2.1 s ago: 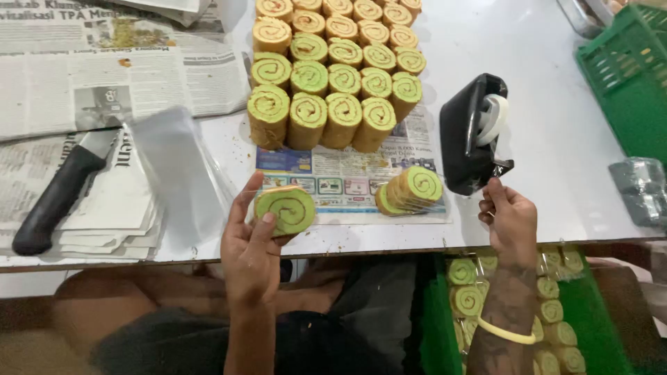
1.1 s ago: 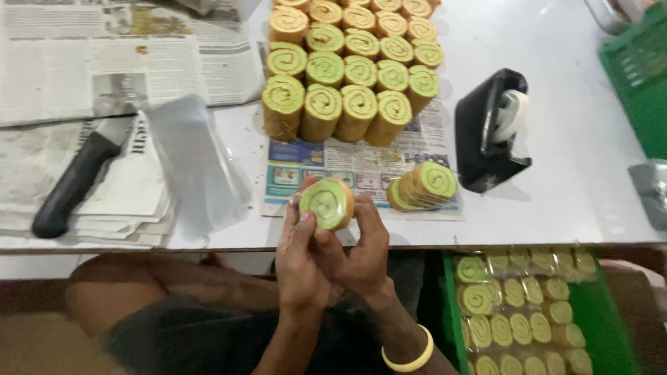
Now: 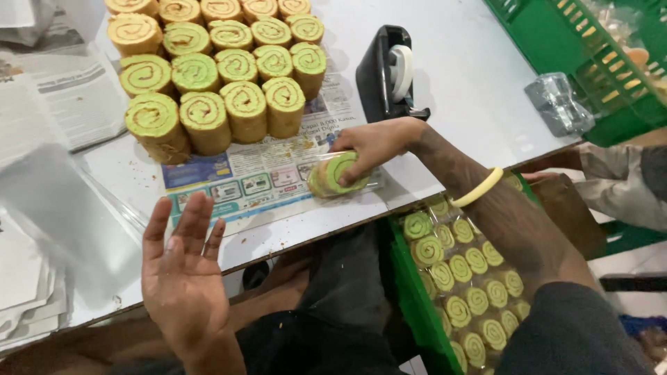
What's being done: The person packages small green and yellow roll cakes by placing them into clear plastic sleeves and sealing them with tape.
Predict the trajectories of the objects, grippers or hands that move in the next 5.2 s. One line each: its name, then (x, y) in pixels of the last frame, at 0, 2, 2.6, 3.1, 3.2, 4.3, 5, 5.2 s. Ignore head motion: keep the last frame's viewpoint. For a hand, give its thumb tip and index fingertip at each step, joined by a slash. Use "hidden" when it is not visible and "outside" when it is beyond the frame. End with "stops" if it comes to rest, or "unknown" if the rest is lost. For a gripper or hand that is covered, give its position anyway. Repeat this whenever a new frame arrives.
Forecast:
wrapped green roll cake slice: (347, 170) (463, 247) stops
clear plastic sleeve: hidden hidden hidden (32, 224) (35, 275) (23, 334) (60, 279) (73, 267)
left hand: (176, 240)/(165, 202) (154, 266)/(164, 212) (24, 327)/outside outside outside outside (24, 278)/(27, 244) (39, 276)/(36, 243)
right hand: (346, 184)/(346, 172) (462, 241)/(462, 239) (197, 238)/(193, 219) (74, 240)/(74, 234) (72, 282)/(72, 276) (255, 182)/(255, 175) (198, 220)/(200, 181) (230, 204)/(242, 168)

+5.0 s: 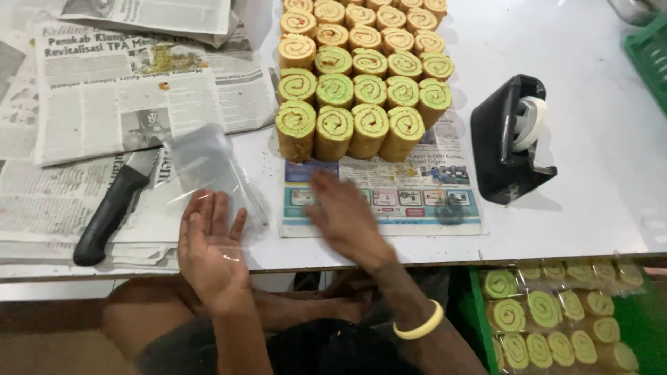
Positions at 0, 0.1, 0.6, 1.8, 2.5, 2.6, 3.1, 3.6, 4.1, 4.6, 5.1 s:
green roll cake slice: (405, 123) (405, 123) (405, 123) (376, 185) (418, 159) (403, 171) (346, 205) (356, 219) (340, 210) (329, 204) (326, 204)
green roll cake slice: (395, 152) (395, 152) (395, 152) (362, 201) stops
clear plastic sleeve: (211, 224) (222, 218) (296, 216) (298, 170) (315, 191) (320, 195) (345, 197) (358, 211) (339, 208) (329, 202) (326, 203)
left hand: (194, 216)/(199, 194) (203, 217)/(206, 195) (276, 202)/(278, 172) (279, 161)/(283, 131) (302, 198)/(308, 169) (308, 200)/(319, 171) (317, 206)/(332, 178) (350, 225)/(345, 192) (328, 218)/(328, 189) (320, 213)/(313, 180) (318, 217)/(313, 190)
right hand: (306, 207)/(313, 178) (333, 201)/(348, 174) (384, 156)/(434, 103) (374, 202)/(363, 164) (405, 179)/(406, 131) (385, 195)/(401, 137) (375, 229)/(403, 191) (367, 207)/(395, 164) (554, 201)/(583, 186) (542, 183)/(541, 189) (476, 218)/(470, 223)

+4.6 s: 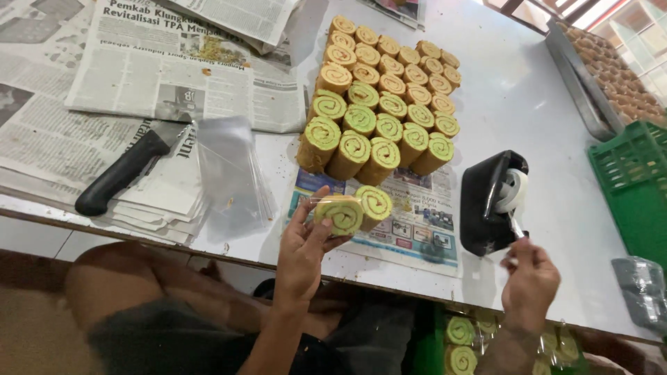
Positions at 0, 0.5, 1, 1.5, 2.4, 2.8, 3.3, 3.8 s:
green roll cake slice: (338, 215) (337, 213) (358, 222) (411, 231) hidden hidden (415, 241) (415, 241)
green roll cake slice: (373, 202) (373, 202) (373, 202) (373, 202) (373, 202) (387, 207) (415, 195) (345, 227)
clear plastic sleeve: (338, 213) (337, 212) (360, 222) (411, 230) hidden hidden hidden hidden
clear plastic sleeve: hidden hidden hidden hidden (314, 212) (305, 217) (331, 218) (344, 217)
left hand: (329, 221)/(325, 189) (328, 224)/(327, 197) (338, 232)/(339, 209) (312, 227)/(313, 199) (297, 217)/(307, 197) (290, 215)/(284, 183) (309, 215)/(322, 189) (324, 221)/(340, 199)
right hand: (515, 238)/(512, 244) (459, 257)/(452, 261) (347, 242)/(364, 241) (381, 249)/(390, 237) (352, 226)/(372, 187) (384, 221)/(381, 191) (402, 218)/(420, 176) (353, 265)/(370, 247)

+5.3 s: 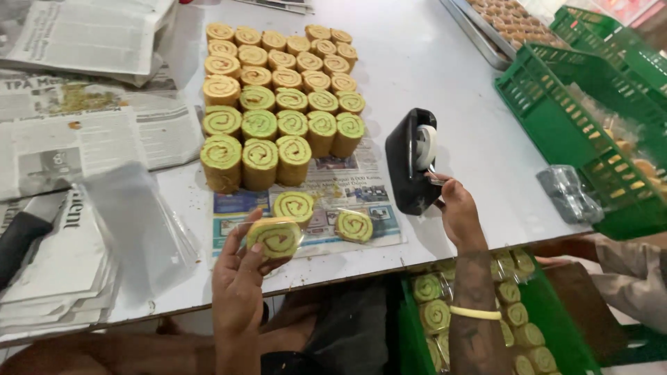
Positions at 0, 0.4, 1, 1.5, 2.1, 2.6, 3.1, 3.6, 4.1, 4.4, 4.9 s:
green roll cake slice: (274, 237) (264, 233) (277, 235) (352, 219) (365, 226) stops
green roll cake slice: (294, 206) (294, 206) (294, 206) (294, 206) (294, 206) (294, 206) (296, 216) (311, 218) (317, 207) (283, 253) (276, 254)
clear plastic sleeve: (274, 235) (264, 233) (277, 233) (352, 218) (364, 225) stops
clear plastic sleeve: hidden hidden hidden hidden hidden (182, 220) (223, 281) (215, 266) (234, 237) (279, 237) (274, 238)
left hand: (260, 248)/(259, 218) (249, 245)/(245, 215) (270, 257)/(255, 225) (270, 248)/(266, 216) (174, 312)/(139, 283) (149, 296)/(115, 258) (202, 255)/(202, 240) (191, 257)/(194, 236) (214, 249)/(232, 216) (252, 253)/(267, 225) (249, 250)/(271, 227)
right hand: (451, 181)/(431, 178) (448, 205)/(445, 211) (312, 267)/(316, 274) (355, 233)/(365, 221) (189, 261)/(188, 230) (208, 238)/(202, 225) (287, 235)/(289, 193) (310, 231)/(295, 204) (309, 226)/(310, 178) (295, 282)/(309, 215) (311, 259)/(325, 217)

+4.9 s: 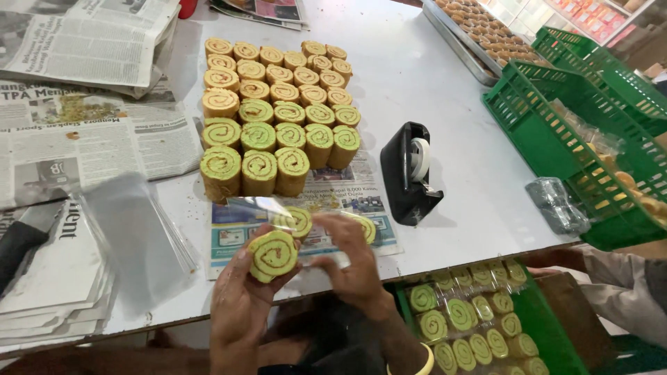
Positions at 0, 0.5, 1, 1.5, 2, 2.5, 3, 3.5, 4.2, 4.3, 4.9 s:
green roll cake slice: (273, 255) (291, 253) (291, 258) (266, 245) (255, 240) (251, 247) (248, 241) (340, 219) (356, 223) stops
clear plastic sleeve: (271, 240) (291, 247) (291, 254) (266, 243) (255, 238) (251, 245) (248, 239) (340, 219) (356, 223) stops
clear plastic sleeve: hidden hidden hidden hidden hidden hidden hidden hidden (127, 217) (126, 218) (168, 226)
left hand: (246, 251)/(268, 229) (288, 269)/(287, 231) (281, 265)/(283, 231) (256, 253)/(247, 219) (246, 251)/(237, 214) (234, 247)/(233, 218) (248, 257)/(227, 217) (271, 254)/(261, 222) (177, 292)/(156, 262) (167, 291)/(146, 261) (130, 288)/(114, 262)
right hand: (308, 259)/(321, 218) (297, 256)/(320, 216) (307, 294)/(294, 287) (441, 187)/(427, 191) (433, 205)/(430, 217) (423, 229)/(426, 242) (277, 271)/(274, 284) (340, 234)/(349, 223) (144, 265)/(143, 239) (148, 261)/(146, 246) (180, 223)/(176, 213)

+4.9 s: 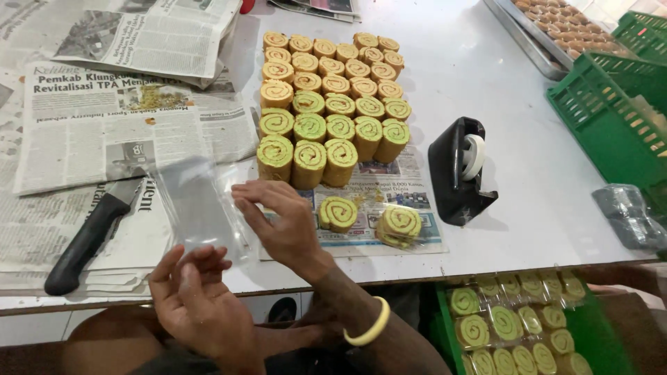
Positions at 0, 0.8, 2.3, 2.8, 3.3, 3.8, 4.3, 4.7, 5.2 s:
green roll cake slice: (339, 211) (339, 211) (321, 208) (305, 216) (338, 196) (307, 231) (315, 245) (316, 245) (302, 235)
clear plastic sleeve: (224, 214) (159, 271) (255, 251) (249, 253) (263, 237) (302, 223) (314, 242) (316, 242) (302, 232)
left hand: (192, 266)/(179, 242) (137, 277)/(117, 245) (242, 243)/(229, 216) (232, 242)/(228, 217) (245, 240)/(251, 209) (280, 237)/(292, 209) (322, 253)/(313, 215) (305, 252)/(304, 225) (291, 245)/(286, 210)
right hand: (234, 211)/(231, 202) (267, 262)/(264, 242) (314, 220)/(316, 176) (303, 235)/(292, 210) (327, 219)/(330, 170) (326, 270)/(338, 242) (324, 247)/(334, 219) (421, 228)/(418, 231) (491, 178)/(488, 183)

